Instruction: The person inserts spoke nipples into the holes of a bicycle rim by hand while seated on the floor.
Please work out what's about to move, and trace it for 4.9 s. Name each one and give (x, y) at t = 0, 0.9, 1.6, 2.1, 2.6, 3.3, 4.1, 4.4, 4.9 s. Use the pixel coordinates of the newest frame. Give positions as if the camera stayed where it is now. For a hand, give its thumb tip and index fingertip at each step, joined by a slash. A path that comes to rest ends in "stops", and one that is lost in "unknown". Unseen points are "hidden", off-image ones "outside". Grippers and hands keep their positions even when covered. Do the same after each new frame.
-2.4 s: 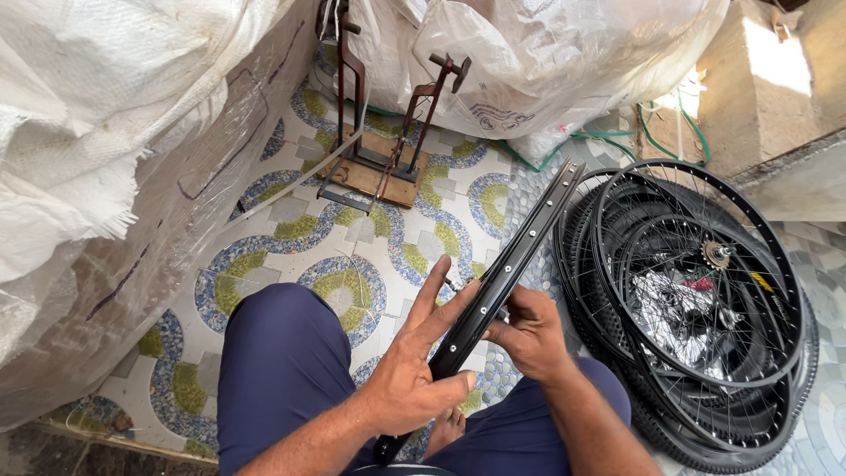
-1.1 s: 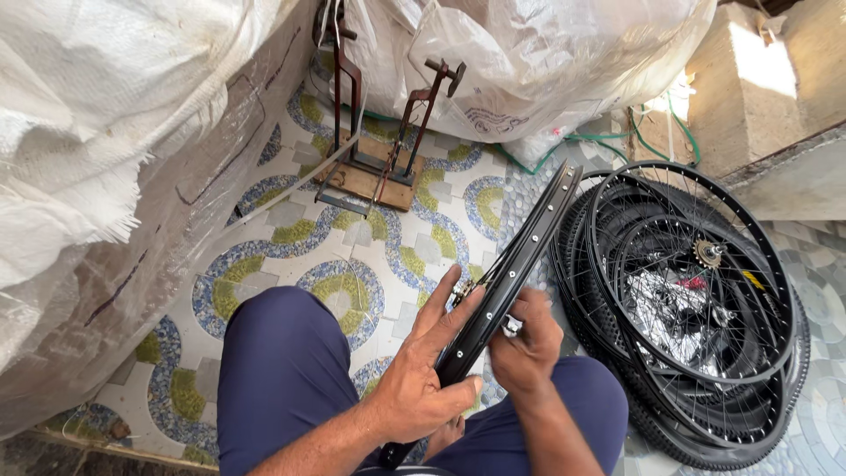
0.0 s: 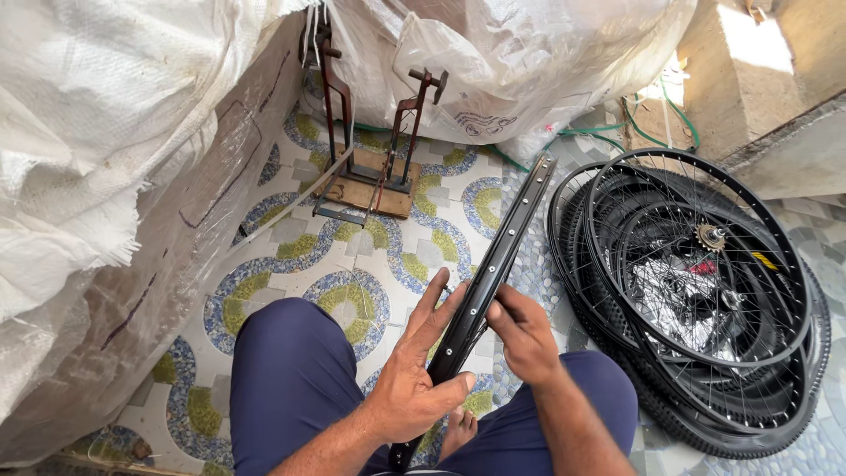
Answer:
left hand: (465, 382)/(462, 287) (469, 384)/(464, 288) (470, 383)/(465, 289) (472, 384)/(472, 288) (472, 382)/(472, 287) (465, 354)/(459, 266) (471, 389)/(474, 295) stops
right hand: (488, 308)/(474, 289) (493, 314)/(478, 288) (490, 311)/(476, 294) (478, 300)/(499, 317) (490, 332)/(478, 286) (504, 315)/(510, 297) (472, 319)/(493, 318) (490, 319)/(476, 298) (474, 327)/(477, 310)

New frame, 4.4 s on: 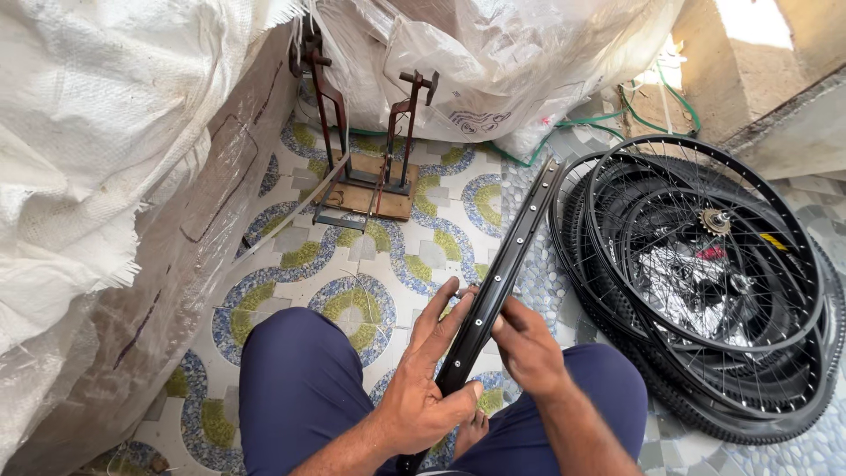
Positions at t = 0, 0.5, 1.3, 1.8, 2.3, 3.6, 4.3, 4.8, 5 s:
right hand: (490, 320)/(475, 299) (473, 328)/(476, 311) (493, 328)/(477, 298) (481, 335)/(485, 314) (474, 317)/(496, 316) (475, 308)/(499, 314) (492, 338)/(480, 303) (484, 340)/(483, 299) (479, 305)/(501, 321)

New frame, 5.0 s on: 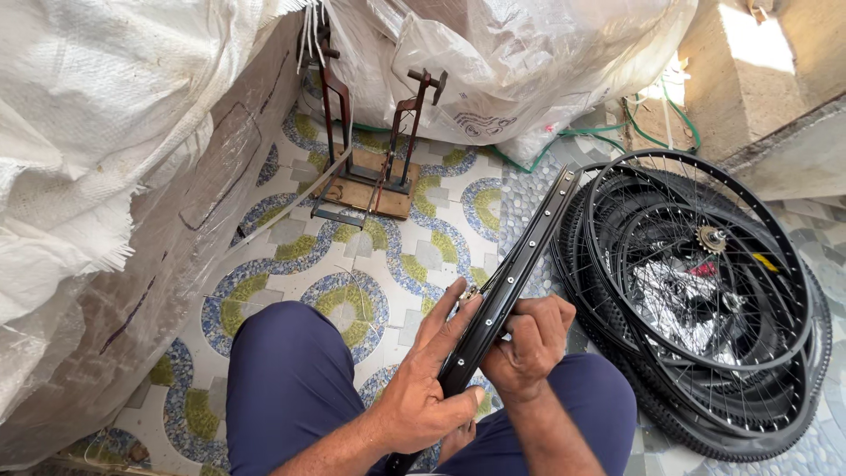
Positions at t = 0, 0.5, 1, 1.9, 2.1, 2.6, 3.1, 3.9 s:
right hand: (481, 306)/(503, 323) (492, 338)/(486, 298) (492, 318)/(493, 302) (488, 331)/(475, 300) (486, 307)/(505, 308) (498, 320)/(481, 293) (496, 318)/(480, 298) (470, 312)/(485, 303)

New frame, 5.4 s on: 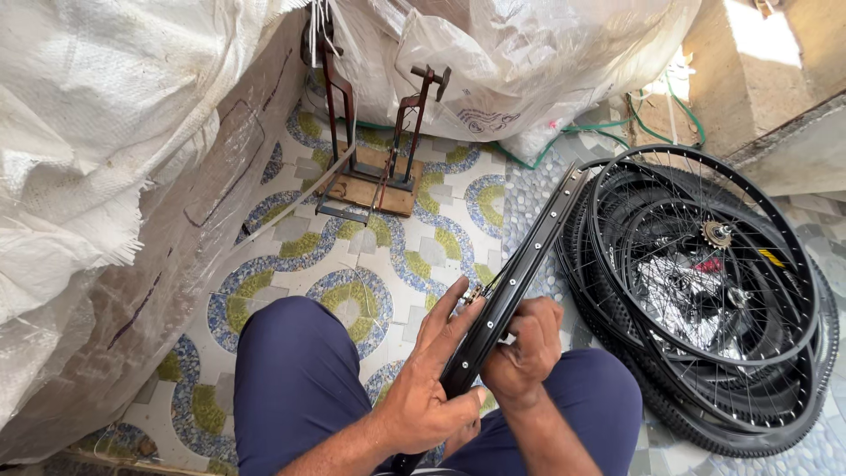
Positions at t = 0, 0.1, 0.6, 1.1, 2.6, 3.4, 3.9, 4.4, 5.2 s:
black spoked bicycle wheel: (494, 311) (493, 309) (495, 310) (490, 309) (497, 311) (476, 311) (482, 312) (478, 307) (485, 304)
left hand: (471, 402)/(478, 299) (470, 398)/(474, 297) (475, 395)/(478, 299) (474, 398)/(474, 295) (481, 401)/(483, 300) (472, 358)/(470, 263) (464, 383)/(462, 288) (462, 376)/(459, 287) (471, 385)/(470, 284)
right hand: (486, 313)/(505, 323) (484, 329)/(490, 313) (493, 316)/(509, 314) (496, 331)/(484, 304) (495, 348)/(489, 306) (513, 321)/(519, 303) (482, 324)/(492, 305) (482, 311)/(466, 289) (497, 322)/(485, 289)

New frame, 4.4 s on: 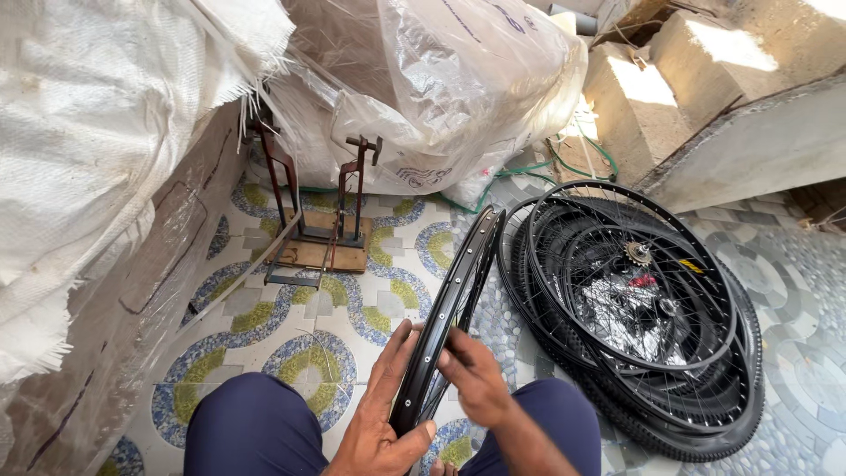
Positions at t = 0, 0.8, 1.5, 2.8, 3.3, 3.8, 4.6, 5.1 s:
black spoked bicycle wheel: (436, 353) (442, 349) (443, 361) (448, 350) (464, 349) (461, 349) (443, 352) (442, 351)
left hand: (426, 426)/(415, 336) (434, 434)/(423, 333) (434, 443)/(425, 343) (425, 450)/(429, 342) (441, 441)/(447, 336) (444, 441)/(445, 338) (433, 440)/(425, 334) (432, 438)/(426, 335)
right hand: (441, 356)/(424, 335) (457, 365)/(443, 333) (458, 353)/(438, 337) (453, 397)/(448, 367) (447, 376)/(445, 360) (437, 352)/(436, 329) (445, 378)/(440, 341) (448, 355)/(451, 344)

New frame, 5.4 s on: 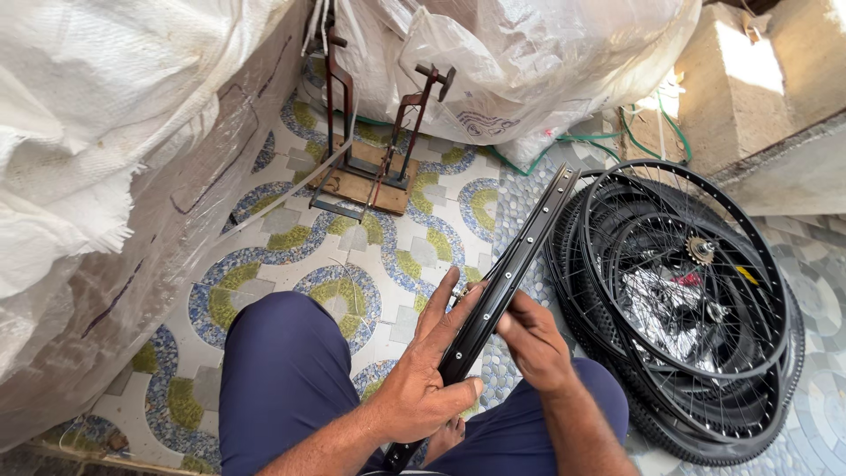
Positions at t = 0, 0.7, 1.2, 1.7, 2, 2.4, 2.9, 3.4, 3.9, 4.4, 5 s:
left hand: (469, 389)/(476, 288) (474, 384)/(473, 285) (475, 388)/(479, 287) (498, 311)/(498, 223) (469, 376)/(480, 276) (462, 388)/(475, 287) (471, 394)/(476, 298) (479, 398)/(483, 300) (479, 397)/(483, 296) (479, 397)/(482, 297) (479, 382)/(469, 282)
right hand: (496, 322)/(484, 295) (494, 318)/(492, 297) (483, 301)/(509, 305) (484, 304)/(485, 306) (497, 319)/(498, 302) (483, 337)/(495, 304) (492, 322)/(481, 308) (486, 313)/(511, 324) (498, 327)/(487, 298) (490, 333)/(491, 311) (496, 316)/(504, 332)

